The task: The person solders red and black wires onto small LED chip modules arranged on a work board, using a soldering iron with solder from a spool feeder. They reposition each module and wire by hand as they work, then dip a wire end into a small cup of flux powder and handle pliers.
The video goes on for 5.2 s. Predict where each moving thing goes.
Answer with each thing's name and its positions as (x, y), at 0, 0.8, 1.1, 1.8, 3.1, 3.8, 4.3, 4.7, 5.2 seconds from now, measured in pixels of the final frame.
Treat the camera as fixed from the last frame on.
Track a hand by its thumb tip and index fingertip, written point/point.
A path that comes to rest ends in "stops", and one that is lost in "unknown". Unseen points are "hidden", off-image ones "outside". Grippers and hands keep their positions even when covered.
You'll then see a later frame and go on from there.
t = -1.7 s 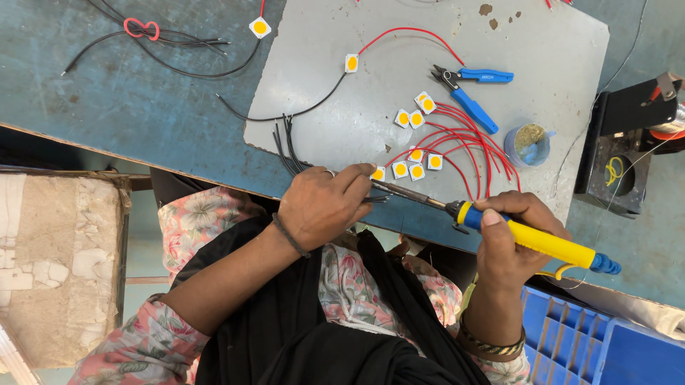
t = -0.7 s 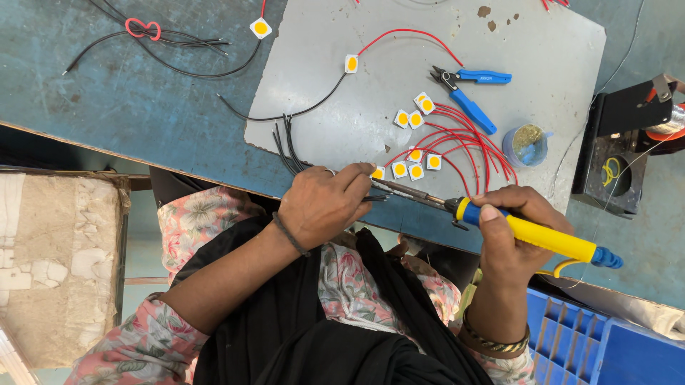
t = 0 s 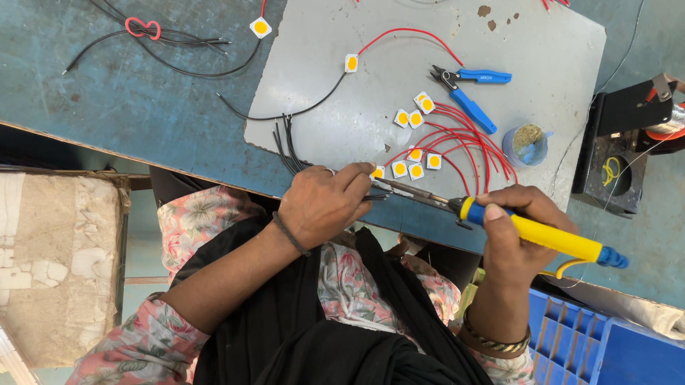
yellow and blue soldering iron: (505, 222) (493, 172) (469, 163) (436, 154) (541, 255) (504, 237) (515, 235) (505, 234) (516, 234)
handful of black wires: (300, 167) (278, 147) (269, 141) (307, 166) (306, 171) stops
LED module with red wire: (377, 172) (355, 138) (352, 112) (362, 101) stops
LED module with red wire: (398, 168) (398, 168) (398, 168) (386, 176) stops
left hand: (367, 209)/(359, 185) (339, 162)/(330, 155) (340, 143)/(335, 130) (363, 200)/(364, 187) (368, 213)/(364, 190) (368, 212)/(364, 189) (370, 211)/(364, 191) stops
right hand: (491, 205)/(489, 204) (474, 193)/(483, 163) (432, 178)/(453, 157) (393, 183)/(417, 158) (546, 245)/(543, 228) (486, 221)/(487, 220) (499, 218)/(500, 219) (486, 217)/(486, 216) (494, 216)/(495, 216)

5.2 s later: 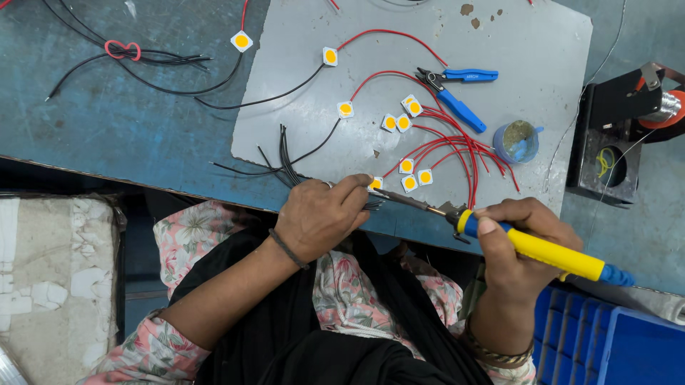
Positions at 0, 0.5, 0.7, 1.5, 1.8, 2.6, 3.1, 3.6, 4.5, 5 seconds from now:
yellow and blue soldering iron: (507, 235) (516, 231) (507, 231) (504, 230) (503, 231) (522, 230) (505, 144) (439, 112) (413, 173) (420, 176)
handful of black wires: (295, 182) (296, 182) (296, 183) (296, 182) (296, 182) (296, 188) (288, 178) (253, 149) (282, 166) (285, 173)
LED module with red wire: (375, 184) (375, 186) (376, 184) (377, 184) (377, 183) (378, 186) (376, 174) (326, 89) stops
left hand: (365, 214)/(357, 196) (365, 216)/(357, 198) (365, 215)/(358, 196) (366, 214)/(359, 195) (368, 212)/(358, 196) (371, 211)/(360, 199) (366, 199)/(358, 189) (329, 140)/(318, 115) (349, 192)/(348, 182) (355, 198)/(346, 191)
right hand: (484, 219)/(486, 218) (496, 214)/(497, 215) (487, 215)/(489, 214) (483, 214)/(485, 214) (481, 214)/(484, 212) (510, 215)/(509, 214) (490, 155)/(495, 130) (415, 153)/(425, 106) (389, 205)/(393, 181) (403, 201)/(405, 180)

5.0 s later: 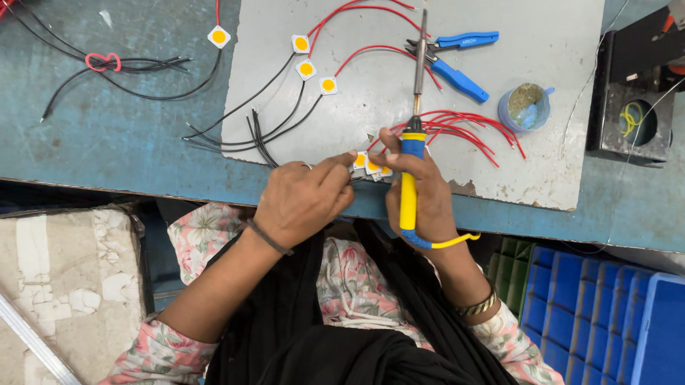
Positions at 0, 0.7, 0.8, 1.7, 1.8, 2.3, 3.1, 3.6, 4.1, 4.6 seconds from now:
yellow and blue soldering iron: (411, 153) (504, 158) (519, 165) (498, 185) (497, 186) (494, 187) (491, 194) (499, 197) (492, 162) (412, 134)
handful of black wires: (274, 165) (284, 169) (283, 170) (284, 169) (284, 169) (283, 168) (281, 168) (281, 169) (281, 168) (257, 161)
LED module with red wire: (361, 160) (360, 158) (361, 158) (362, 158) (362, 159) (362, 158) (362, 159) (362, 159) (361, 159) (343, 122)
left hand: (348, 182)/(338, 176) (351, 187)/(345, 172) (351, 186)/(344, 172) (352, 185)/(345, 174) (353, 186)/(345, 174) (354, 185)/(346, 174) (357, 188)/(349, 173) (358, 187)/(349, 174) (355, 184)/(345, 176) (330, 149)/(327, 136)
right hand: (398, 180)/(393, 159) (497, 183)/(513, 140) (523, 184)/(528, 140) (486, 173)/(478, 167) (484, 176)/(477, 167) (477, 180)/(471, 168) (472, 187)/(465, 173) (478, 193)/(472, 179) (490, 173)/(492, 143) (378, 172)/(390, 138)

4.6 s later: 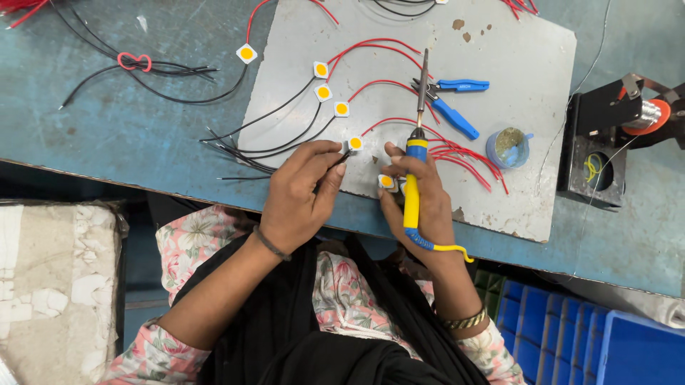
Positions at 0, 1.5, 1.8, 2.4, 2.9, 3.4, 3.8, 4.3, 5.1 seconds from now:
yellow and blue soldering iron: (415, 160) (408, 174) (468, 194) (474, 228) (469, 235) (475, 235) (470, 234) (499, 230) (658, 270)
handful of black wires: (273, 170) (282, 158) (281, 158) (279, 157) (279, 157) (279, 157) (280, 156) (280, 156) (286, 158)
LED module with red wire: (354, 143) (350, 157) stops
LED module with red wire: (386, 182) (362, 184) stops
left hand: (342, 166)/(341, 154) (343, 198)/(349, 181) (345, 196)/(349, 181) (347, 195)/(349, 182) (345, 195)/(350, 181) (345, 194)/(354, 177) (345, 195)/(354, 178) (346, 194)/(353, 178) (345, 195)/(342, 191)
right hand: (381, 191)/(397, 161) (384, 190)/(395, 173) (460, 209)/(469, 179) (462, 223)/(459, 211) (446, 229)/(444, 213) (452, 228)/(452, 212) (445, 227)/(445, 212) (483, 226)/(478, 213) (655, 257)/(646, 257)

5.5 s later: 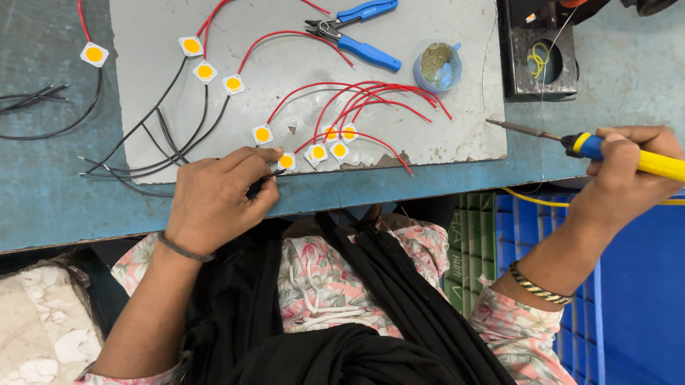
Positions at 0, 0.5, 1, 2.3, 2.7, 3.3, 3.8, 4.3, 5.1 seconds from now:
yellow and blue soldering iron: (615, 153) (613, 150) (607, 137) (613, 157) (612, 157) (615, 176) (555, 172) (463, 189) (410, 179)
left hand: (269, 176)/(263, 175) (269, 177)/(261, 178) (270, 176)/(264, 176) (270, 176)/(265, 174) (270, 176)/(266, 175) (270, 175)/(265, 173) (269, 178)/(266, 171) (272, 177)/(274, 166) (274, 177)/(274, 166)
right hand: (617, 141)/(608, 142) (614, 137)/(605, 138) (604, 123)/(600, 126) (614, 148)/(609, 147) (616, 147)/(608, 146) (620, 162)/(608, 160) (553, 161)/(544, 143) (456, 184)/(445, 167) (391, 176)/(388, 159)

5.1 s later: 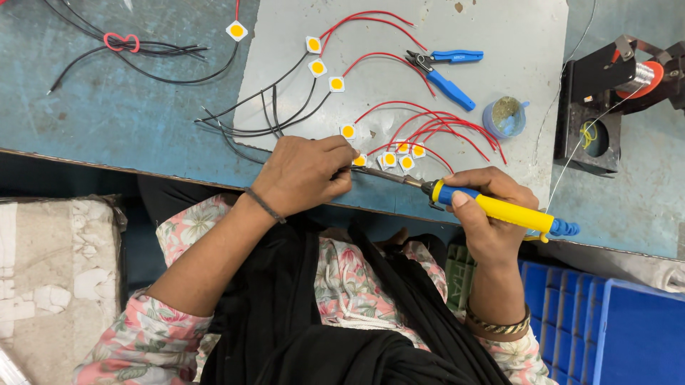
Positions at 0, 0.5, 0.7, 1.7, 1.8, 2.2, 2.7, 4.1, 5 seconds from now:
yellow and blue soldering iron: (473, 201) (484, 200) (476, 199) (478, 202) (476, 201) (473, 201) (483, 200) (429, 128) (410, 140)
handful of black wires: (279, 135) (279, 134) (279, 134) (279, 135) (279, 135) (280, 135) (280, 135) (265, 138) (284, 146)
LED module with red wire: (360, 160) (360, 161) (360, 161) (360, 161) (360, 160) (360, 161) (359, 161) (356, 128) (356, 132)
LED module with red wire: (390, 158) (390, 158) (390, 158) (390, 158) (390, 158) (390, 158) (390, 158) (378, 152) (376, 160)
left hand: (345, 171)/(347, 162) (345, 171)/(348, 161) (345, 171)/(348, 161) (345, 171)/(348, 161) (345, 171)/(348, 161) (345, 170)/(348, 160) (345, 172)/(349, 161) (344, 152)/(352, 131) (358, 174)/(356, 165)
right hand: (457, 193)/(454, 180) (468, 190)/(465, 178) (460, 192)/(459, 178) (462, 194)/(459, 179) (459, 194)/(456, 179) (457, 193)/(453, 179) (471, 191)/(468, 181) (388, 154)/(407, 130) (383, 162)/(390, 138)

